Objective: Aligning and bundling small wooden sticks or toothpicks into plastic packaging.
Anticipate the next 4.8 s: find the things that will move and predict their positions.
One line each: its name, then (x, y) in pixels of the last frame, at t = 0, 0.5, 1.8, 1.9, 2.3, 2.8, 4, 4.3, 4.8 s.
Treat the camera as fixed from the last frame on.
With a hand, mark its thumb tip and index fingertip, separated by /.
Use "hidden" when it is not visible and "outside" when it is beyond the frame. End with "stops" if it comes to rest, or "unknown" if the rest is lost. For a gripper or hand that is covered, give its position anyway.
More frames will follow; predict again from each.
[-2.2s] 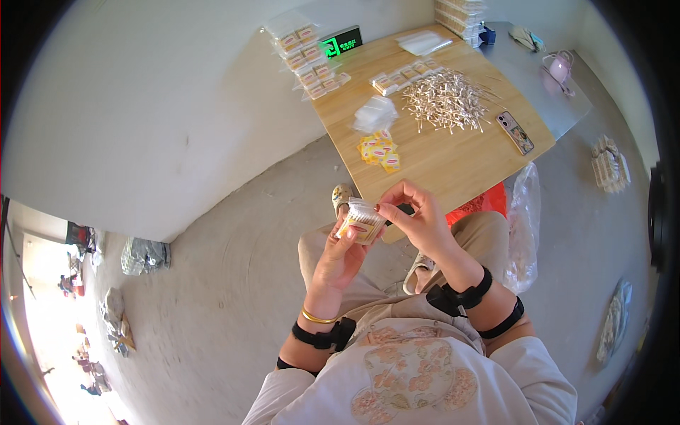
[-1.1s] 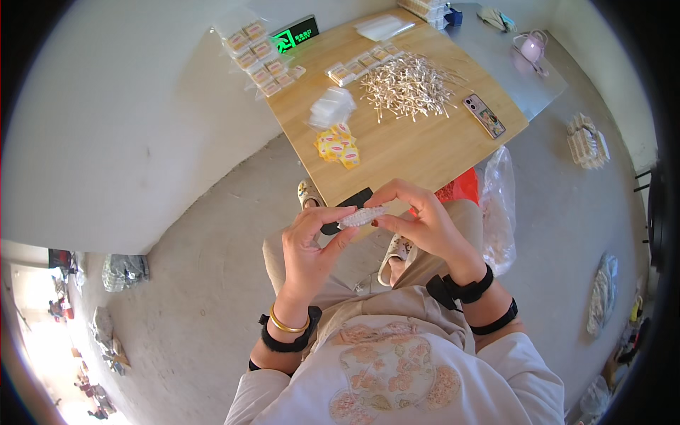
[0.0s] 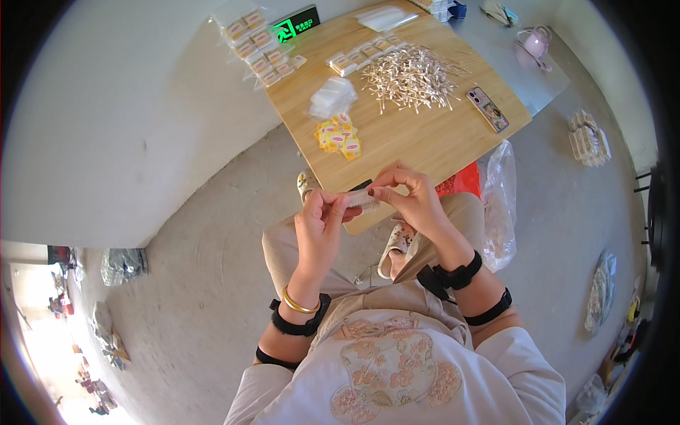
clear packet of cotton swabs with yellow label: (361, 202) (358, 194) (357, 200) (358, 201) (358, 204) (359, 203) (362, 238) (366, 247) (363, 247)
left hand: (345, 198)/(345, 200) (347, 190)/(346, 190) (350, 196)/(348, 200) (350, 197)/(348, 201) (352, 197)/(349, 200) (352, 198)/(349, 200) (381, 255)/(377, 239) (383, 272)/(384, 256) (381, 273)/(381, 256)
right hand: (373, 192)/(373, 188) (362, 184)/(363, 182) (365, 194)/(366, 191) (363, 197)/(366, 194) (364, 202)/(373, 197) (366, 201)/(367, 196) (360, 237)/(381, 229) (357, 235)/(377, 236) (351, 232)/(368, 236)

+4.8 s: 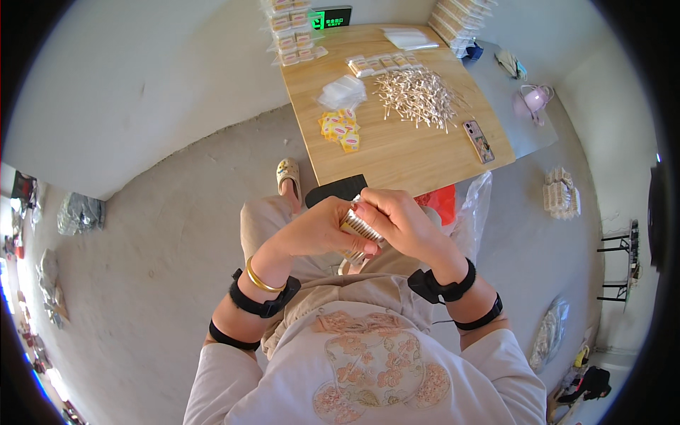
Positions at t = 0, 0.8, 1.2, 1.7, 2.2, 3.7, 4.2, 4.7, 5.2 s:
clear packet of cotton swabs with yellow label: (362, 224) (375, 209) (391, 219) (362, 198) (374, 211) (391, 242) (382, 241) (370, 234) (363, 225)
left hand: (375, 252)/(376, 238) (382, 220)/(377, 165) (378, 231)/(385, 186) (370, 221)/(370, 193) (362, 230)/(356, 195) (373, 265)/(342, 258) (372, 276)/(368, 280) (359, 264)/(346, 263) (350, 249)/(324, 248)
right hand: (357, 206)/(369, 216) (378, 208)/(370, 192) (368, 219)/(359, 205) (362, 217)/(349, 198) (361, 213)/(351, 195) (357, 221)/(346, 217) (350, 224)/(336, 220) (339, 235)/(329, 211) (343, 225)/(333, 213)

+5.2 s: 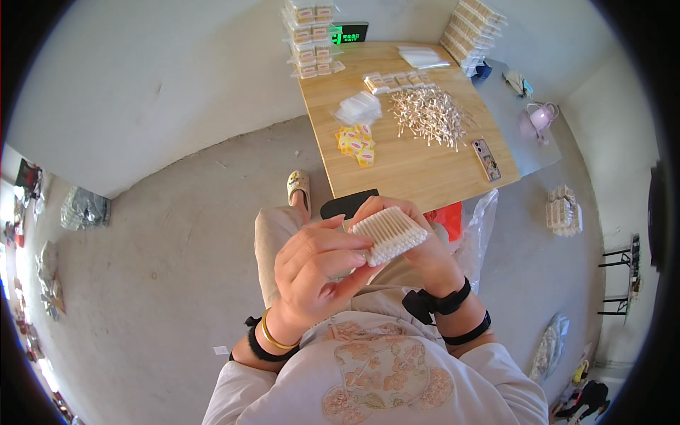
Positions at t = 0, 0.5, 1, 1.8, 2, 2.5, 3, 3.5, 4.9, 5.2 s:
clear packet of cotton swabs with yellow label: (388, 235) (404, 250) (399, 286) (433, 303) (448, 333) (423, 349) (418, 340) (407, 318) (388, 322) (389, 320)
left hand: (375, 258)/(356, 255) (386, 285)/(382, 282) (391, 279)/(415, 235) (430, 306)/(423, 272) (440, 339)/(438, 308) (429, 346)/(431, 333) (423, 331)/(430, 328) (408, 317)/(416, 308) (400, 324)/(400, 307) (402, 330)/(401, 309)
right hand: (368, 235)/(358, 223) (372, 238)/(366, 222) (381, 278)/(371, 262) (477, 294)/(468, 290) (477, 332)/(475, 323) (455, 348)/(463, 341) (448, 336)/(463, 334) (442, 316)/(451, 317) (422, 322)/(419, 309) (424, 324)/(427, 310)

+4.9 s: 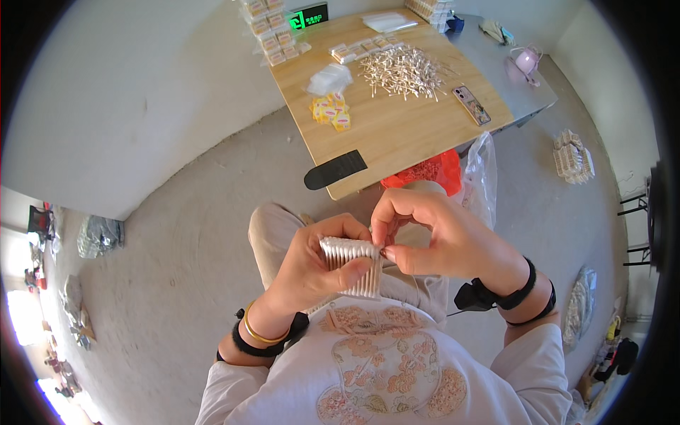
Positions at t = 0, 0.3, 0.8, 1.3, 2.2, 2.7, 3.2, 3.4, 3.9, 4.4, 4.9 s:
clear packet of cotton swabs with yellow label: (352, 263) (348, 258) (356, 265) (346, 254) (332, 252) (322, 236) (336, 200) (345, 195) (354, 189) (342, 186) (335, 180)
left hand: (368, 265)/(369, 248) (366, 269)/(364, 246) (365, 273)/(371, 251) (366, 268)/(361, 239) (354, 255)/(342, 231) (337, 251)/(323, 228) (321, 207)/(317, 185) (332, 207)/(329, 183) (331, 193)/(336, 181) (324, 192)/(326, 178) (322, 189)/(319, 174)
right hand: (390, 259)/(383, 243) (390, 260)/(389, 241) (392, 259)/(396, 246) (390, 259)/(395, 243) (372, 248)/(379, 233) (365, 250)/(372, 228) (366, 198)/(367, 185) (377, 179)/(375, 175) (375, 160)/(373, 160) (358, 159)/(360, 158) (356, 156)/(358, 153)

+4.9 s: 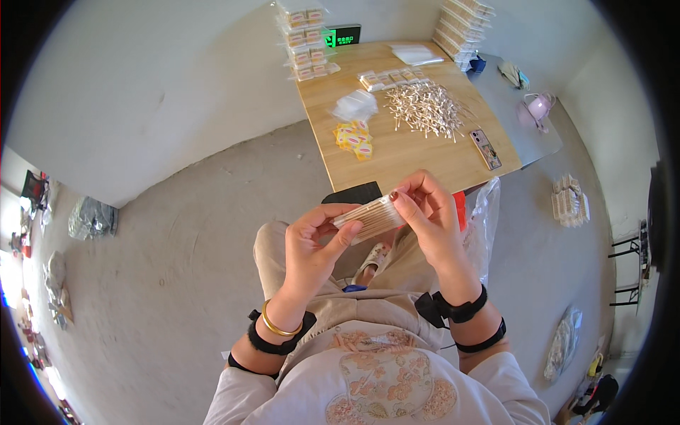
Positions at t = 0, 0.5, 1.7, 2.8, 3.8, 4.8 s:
clear packet of cotton swabs with yellow label: (371, 218) (367, 216) (374, 197) (404, 266) (378, 260) (404, 92)
left hand: (358, 225)/(353, 209) (361, 226)/(360, 211) (317, 239)/(321, 232) (363, 274)/(385, 257) (335, 247)/(322, 198) (342, 194)/(342, 191)
right hand: (395, 198)/(396, 195) (391, 198)/(391, 197) (377, 189)/(381, 190) (391, 242)/(391, 229) (391, 263)/(393, 260) (408, 101)/(416, 100)

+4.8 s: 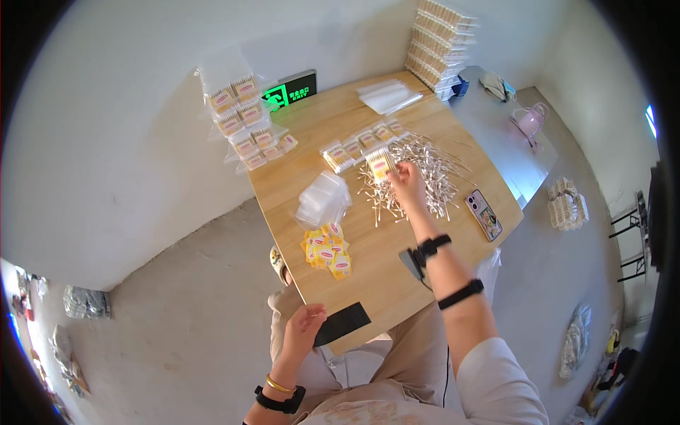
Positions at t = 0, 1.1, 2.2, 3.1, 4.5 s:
clear packet of cotton swabs with yellow label: (380, 165) (336, 159) stops
small empty clear plastic bag: (324, 195) (318, 195) (324, 373) (337, 370) (324, 372)
left hand: (322, 315)/(322, 307) (283, 309)/(289, 308) (326, 385)/(329, 382) (312, 396)/(285, 385) (337, 389)/(332, 367)
right hand: (387, 172)/(395, 167) (320, 211)/(321, 209) (331, 380)/(339, 377) (361, 379)/(355, 375) (338, 378)/(330, 378)

